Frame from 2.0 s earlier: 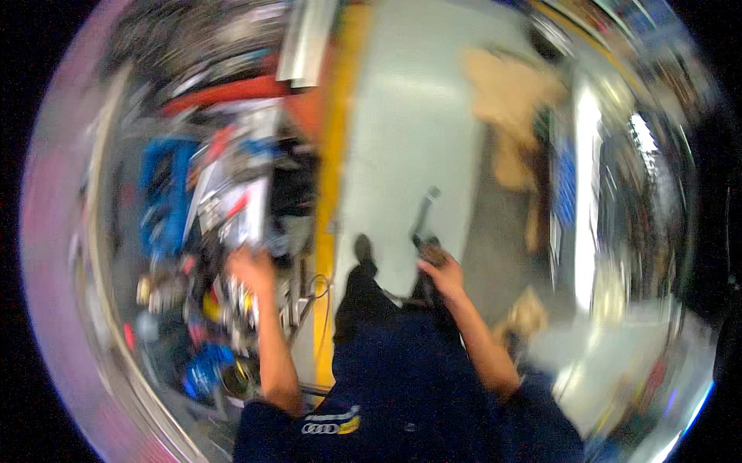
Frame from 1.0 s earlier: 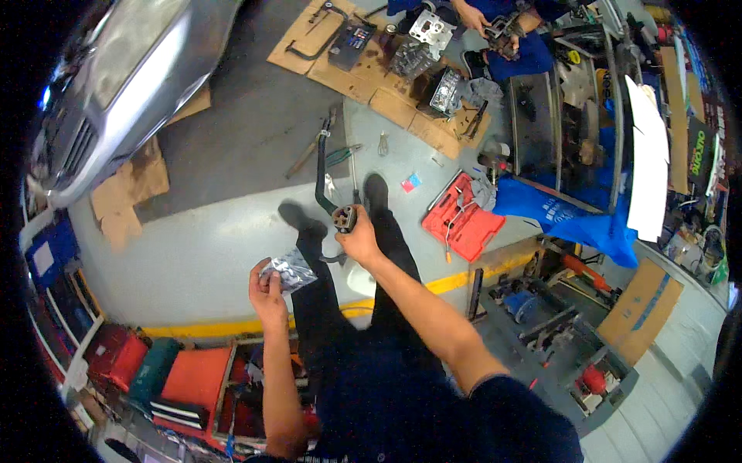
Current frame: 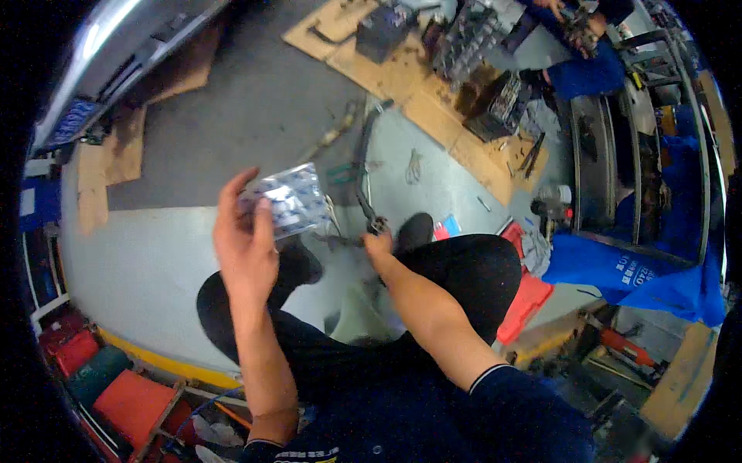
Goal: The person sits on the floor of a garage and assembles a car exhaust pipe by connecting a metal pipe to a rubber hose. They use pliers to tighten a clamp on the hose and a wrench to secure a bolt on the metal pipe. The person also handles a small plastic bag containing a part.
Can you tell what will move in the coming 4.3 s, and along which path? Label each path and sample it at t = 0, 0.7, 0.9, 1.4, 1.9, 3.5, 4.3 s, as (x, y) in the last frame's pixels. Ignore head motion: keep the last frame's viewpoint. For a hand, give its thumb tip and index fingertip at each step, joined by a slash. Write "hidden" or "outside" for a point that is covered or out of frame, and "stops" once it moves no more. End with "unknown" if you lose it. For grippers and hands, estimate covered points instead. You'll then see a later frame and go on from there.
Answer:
metal housing with black rubber hose: (377, 228) (393, 231) stops
small printed plastic bag: (289, 201) (382, 253) (412, 233) (404, 138) (400, 111) (393, 182) (387, 185)
left hand: (265, 197)/(257, 167) (354, 225)/(356, 190) (359, 193)/(365, 171) (364, 113)/(363, 118) (357, 86)/(353, 89) (368, 131)/(382, 148) (349, 106)/(361, 139)
right hand: (363, 234)/(378, 226) (413, 221)/(407, 192) (442, 196)/(438, 173) (423, 119)/(427, 124) (433, 108)/(426, 105) (394, 135)/(396, 168) (414, 126)/(423, 172)

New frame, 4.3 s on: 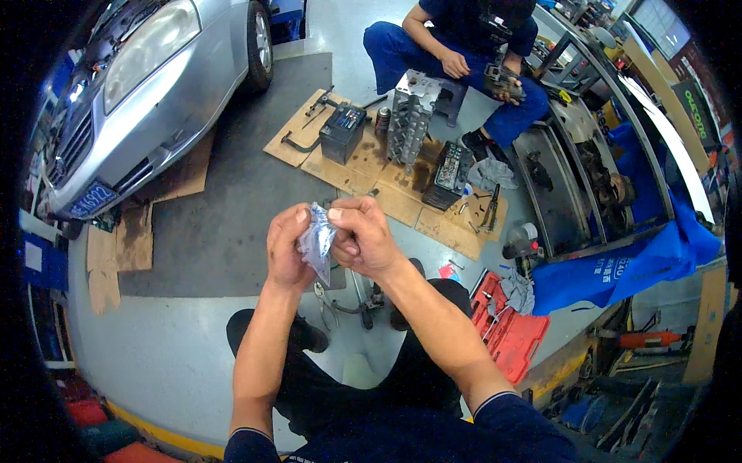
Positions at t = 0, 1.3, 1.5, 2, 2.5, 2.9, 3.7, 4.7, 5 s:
small printed plastic bag: (318, 243) (331, 246) (329, 240) (329, 240) (319, 207) stops
left hand: (301, 207)/(312, 225) (322, 246)/(328, 247) (322, 238)/(325, 238) (321, 234)/(318, 236) (319, 218)/(318, 220) (314, 213)/(307, 203) (299, 220)/(287, 216) (308, 209)/(295, 211) (316, 213)/(300, 217)
right hand: (332, 211)/(345, 236) (325, 212)/(332, 224) (323, 210)/(332, 219) (321, 220)/(332, 214) (332, 221)/(339, 211) (333, 221)/(338, 215) (336, 203)/(341, 190) (331, 215)/(346, 203) (328, 216)/(335, 208)

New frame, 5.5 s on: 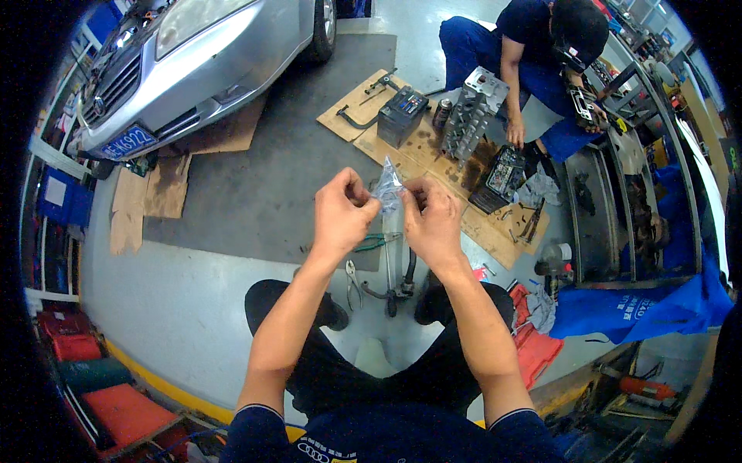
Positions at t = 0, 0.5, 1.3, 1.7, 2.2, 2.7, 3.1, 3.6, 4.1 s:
metal housing with black rubber hose: (405, 291) (405, 291) (405, 291) (405, 291) (405, 291) (405, 291) (405, 291) (406, 293) (369, 206)
small printed plastic bag: (388, 188) (387, 186) (395, 180) (395, 183) (469, 184) (473, 226) (475, 250) (475, 270) (475, 270)
thin blue seal ring: hidden hidden hidden hidden (378, 172) (360, 191) (321, 220) (295, 205) (265, 194)
left hand: (373, 201)/(357, 199) (373, 191)/(354, 191) (381, 195)/(376, 197) (383, 198)/(378, 200) (357, 178)/(358, 179) (341, 196)/(340, 200) (304, 225)/(304, 228) (280, 211)/(280, 217) (254, 198)/(261, 201)
right hand: (404, 196)/(408, 193) (410, 179)/(410, 172) (410, 180)/(409, 177) (411, 182)/(413, 177) (480, 188)/(482, 186) (483, 286)/(490, 282) (435, 270)/(430, 263) (413, 289)/(403, 283) (375, 225)/(377, 198)

